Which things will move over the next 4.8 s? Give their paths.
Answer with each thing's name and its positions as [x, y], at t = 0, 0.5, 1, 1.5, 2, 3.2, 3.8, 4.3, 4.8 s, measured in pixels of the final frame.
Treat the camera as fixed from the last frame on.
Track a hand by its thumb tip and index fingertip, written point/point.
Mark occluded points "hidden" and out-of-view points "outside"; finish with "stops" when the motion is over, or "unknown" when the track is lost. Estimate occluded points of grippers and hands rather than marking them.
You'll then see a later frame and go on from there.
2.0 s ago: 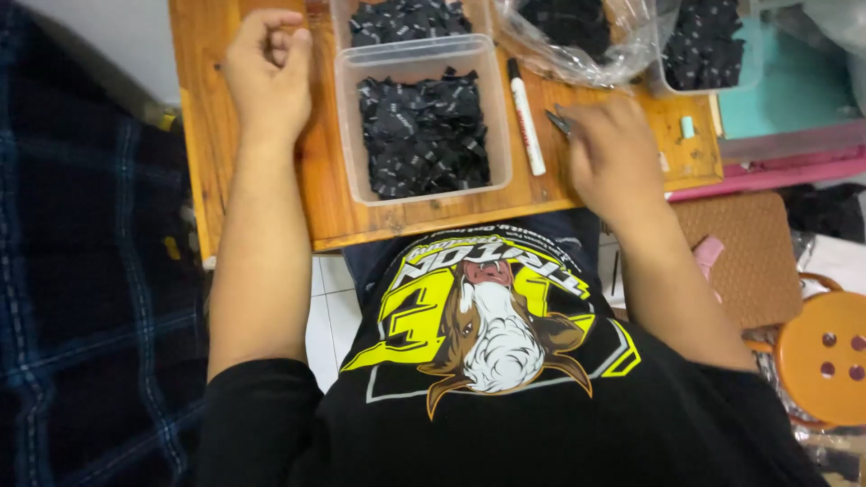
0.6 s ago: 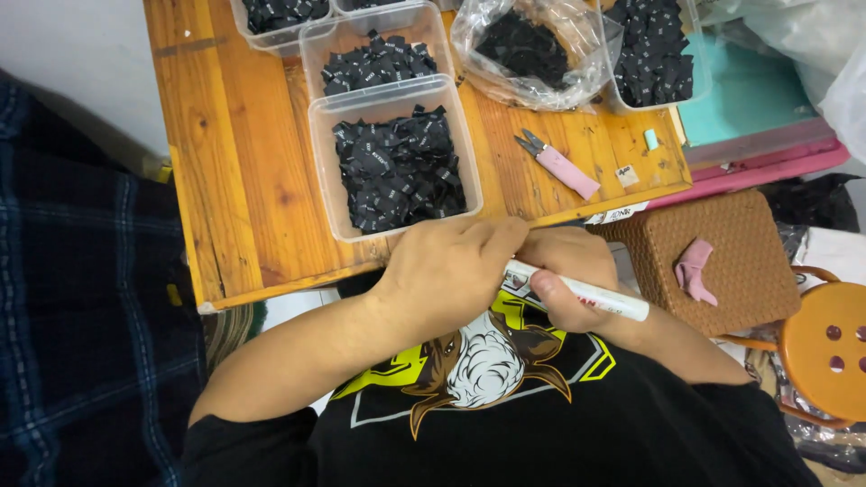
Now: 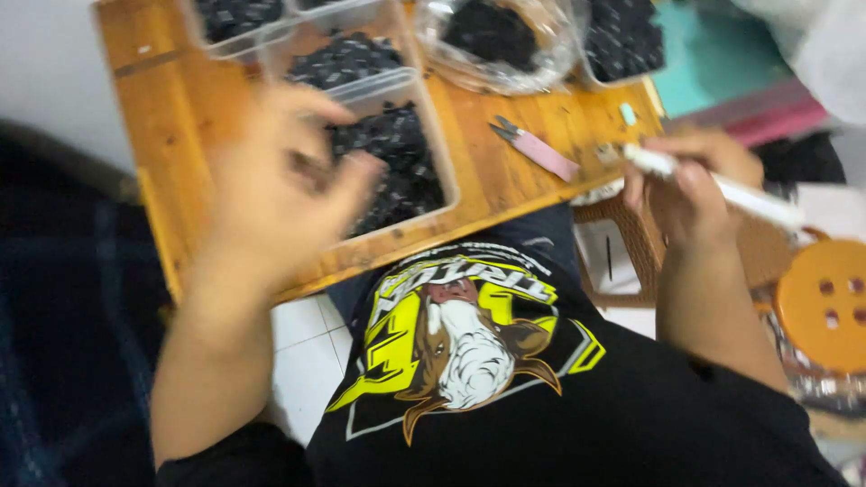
white permanent marker: [713, 187] [669, 167] [659, 153] [660, 151] [658, 152] [666, 145] [682, 135] [713, 132] [641, 162]
black marker cap: [306, 168] [134, 136] [151, 125] [155, 124] [160, 122] [169, 123] [170, 121] [165, 102] [340, 187]
left hand: [368, 161]/[343, 123] [169, 109]/[160, 100] [189, 106]/[176, 92] [192, 102]/[179, 91] [197, 102]/[186, 90] [206, 103]/[196, 89] [208, 104]/[195, 88] [195, 118]/[187, 88] [399, 173]/[395, 109]
right hand: [679, 169]/[651, 140] [617, 154]/[619, 152] [613, 146]/[614, 147] [612, 144]/[615, 145] [608, 145]/[611, 145] [614, 140]/[617, 140] [625, 129]/[626, 132] [668, 106]/[676, 101] [579, 153]/[596, 142]

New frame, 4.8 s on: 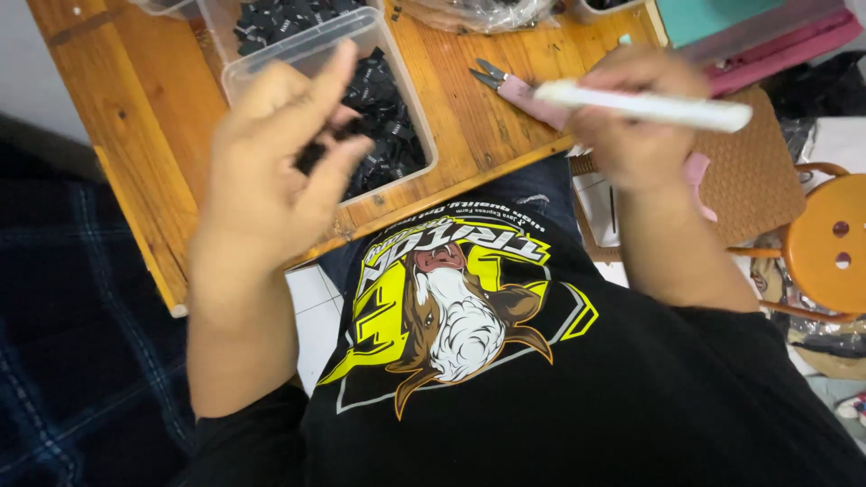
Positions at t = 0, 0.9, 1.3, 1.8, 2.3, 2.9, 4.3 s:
white permanent marker: [643, 106] [498, 206] [490, 208] [540, 192] [555, 77] [529, 56] [524, 74]
black marker cap: [311, 154] [406, 199] [402, 204] [448, 175] hidden hidden [596, 75]
left hand: [363, 135]/[344, 58] [417, 213]/[419, 187] [414, 211]/[410, 196] [438, 223]/[433, 161] [589, 443]/[546, 453] [80, 3]/[98, 69] [235, 53]/[236, 53]
right hand: [571, 99]/[590, 85] [466, 203]/[453, 185] [465, 209]/[453, 191] [496, 192]/[502, 176] [560, 71]/[561, 35] [545, 72]/[546, 36] [310, 92]/[274, 54]

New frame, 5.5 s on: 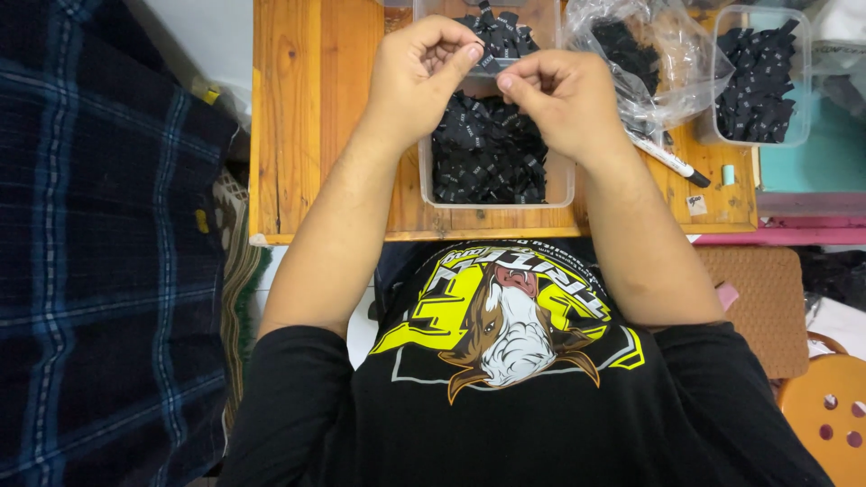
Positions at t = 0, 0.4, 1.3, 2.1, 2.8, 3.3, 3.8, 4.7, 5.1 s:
pink thread snips: hidden hidden [651, 183] [711, 98] [671, 98] [674, 94] [674, 94] [631, 151] [625, 153]
small black fabric label: hidden hidden [630, 29] [669, 78] [665, 62] [666, 74] [664, 74] [593, 32] [540, 20]
small black fabric label: [490, 65] [609, 34] hidden hidden hidden hidden hidden hidden hidden
left hand: [478, 49]/[480, 48] [482, 48]/[476, 45] [628, 37]/[656, 18] [668, 81]/[691, 75] [656, 61]/[659, 64] [650, 78]/[657, 80] [651, 77]/[654, 81] [577, 30]/[596, 18] [527, 12]/outside
right hand: [501, 79]/[501, 85] [632, 46]/[629, 36] [657, 207]/[647, 169] [676, 85]/[681, 82] [675, 103]/[647, 103] [677, 99]/[648, 101] [677, 98]/[647, 102] [630, 157]/[617, 150] [625, 159]/[611, 145]

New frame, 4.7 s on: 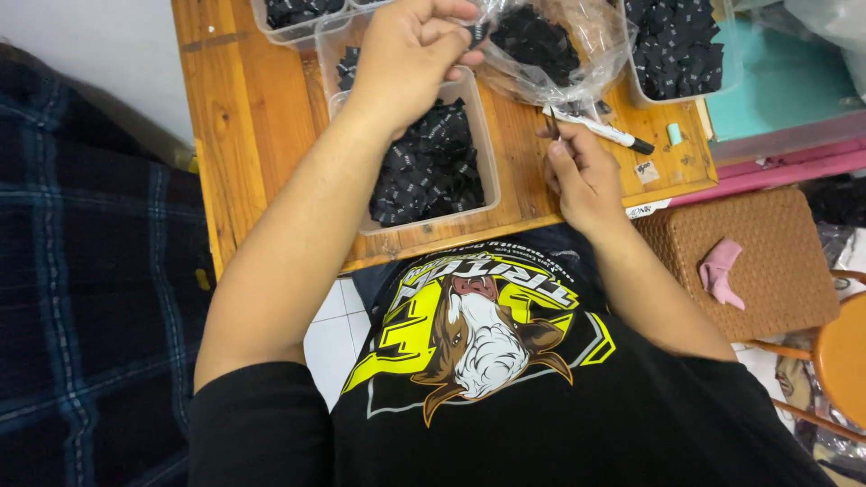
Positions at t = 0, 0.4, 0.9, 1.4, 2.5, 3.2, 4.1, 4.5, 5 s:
pink thread snips: [556, 137] [547, 141] [543, 152] [540, 158] [527, 162] [531, 171] stops
small black fabric label: [476, 34] [426, 33] hidden hidden hidden hidden hidden hidden hidden
small black fabric label: hidden hidden hidden hidden hidden hidden hidden [373, 32] [397, 34]
left hand: [460, 36]/[475, 20] [410, 30]/[423, 12] [373, 25]/[390, 20] [380, 57]/[391, 75] [272, 21]/[272, 34] [278, 45]/[278, 49] [288, 33]/[292, 38] [365, 37]/[368, 17] [381, 40]/[389, 35]
right hand: [554, 143]/[543, 138] [547, 147]/[535, 135] [536, 157]/[530, 138] [533, 162]/[530, 143] [519, 162]/[528, 133] [442, 31]/[433, 28] unknown

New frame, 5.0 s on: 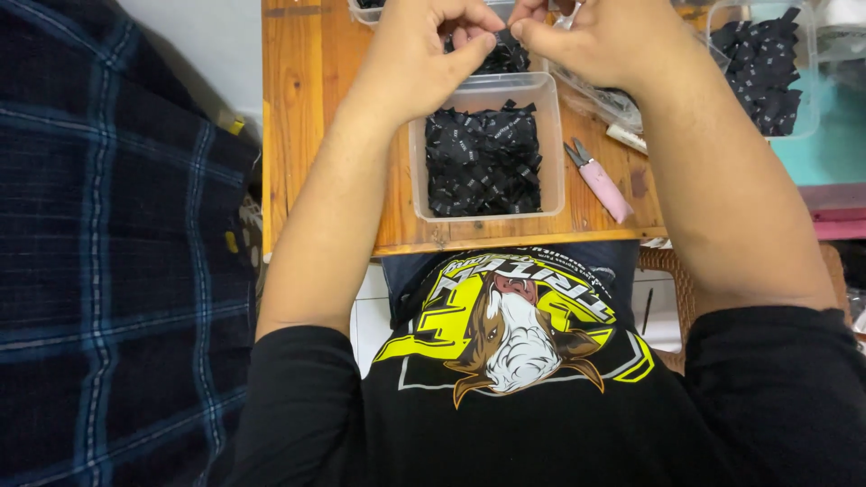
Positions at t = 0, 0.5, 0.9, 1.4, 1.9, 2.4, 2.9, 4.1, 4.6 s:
pink thread snips: [599, 183] [599, 183] [592, 173] [652, 174] [654, 121] [650, 123] [652, 119] [618, 175] [615, 174]
small black fabric label: [503, 34] [527, 33] [556, 36] [608, 48] [638, 71] [643, 82] [642, 81] hidden hidden
left hand: [489, 38]/[499, 34] [523, 31]/[521, 40] [551, 37]/[551, 46] [606, 49]/[604, 48] [633, 73]/[633, 69] [634, 82]/[634, 85] [633, 81]/[636, 85] [494, 21]/[491, 22] [623, 41]/[600, 43]

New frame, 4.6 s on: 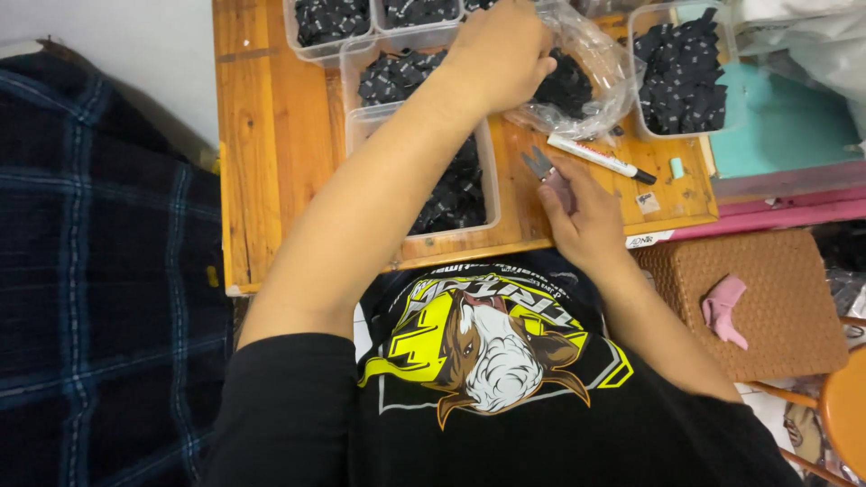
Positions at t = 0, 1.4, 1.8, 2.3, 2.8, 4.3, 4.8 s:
small black fabric label: hidden hidden hidden [387, 130] [384, 119] [325, 107] hidden
left hand: [549, 56]/[530, 60] [327, 69]/[308, 104] [357, 91]/[359, 94] [369, 127]/[376, 123] [381, 130]/[384, 109] [332, 105]/[312, 115] [370, 95]/[349, 93]
right hand: [546, 191]/[550, 160] [432, 163]/[423, 150] [430, 164]/[428, 162] [404, 129]/[406, 130] [400, 121]/[405, 123] [405, 164]/[394, 128] [561, 198]/[567, 177]

